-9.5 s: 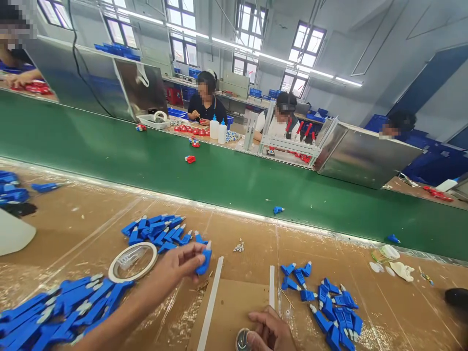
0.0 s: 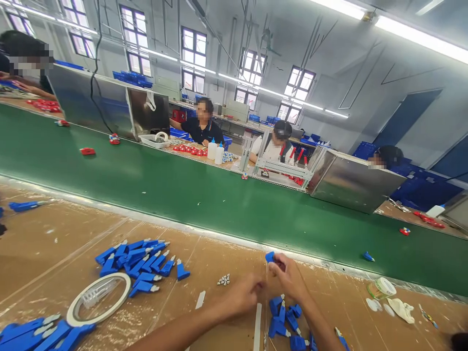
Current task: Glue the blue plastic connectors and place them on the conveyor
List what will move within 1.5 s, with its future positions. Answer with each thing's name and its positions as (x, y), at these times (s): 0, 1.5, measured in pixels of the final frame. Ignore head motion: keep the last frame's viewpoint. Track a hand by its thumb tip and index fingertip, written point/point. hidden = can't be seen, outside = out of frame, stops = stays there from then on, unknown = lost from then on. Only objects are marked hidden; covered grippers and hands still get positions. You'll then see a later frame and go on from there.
left hand: (263, 286)/(267, 294) (199, 350)/(204, 337)
right hand: (269, 260)/(266, 262) outside

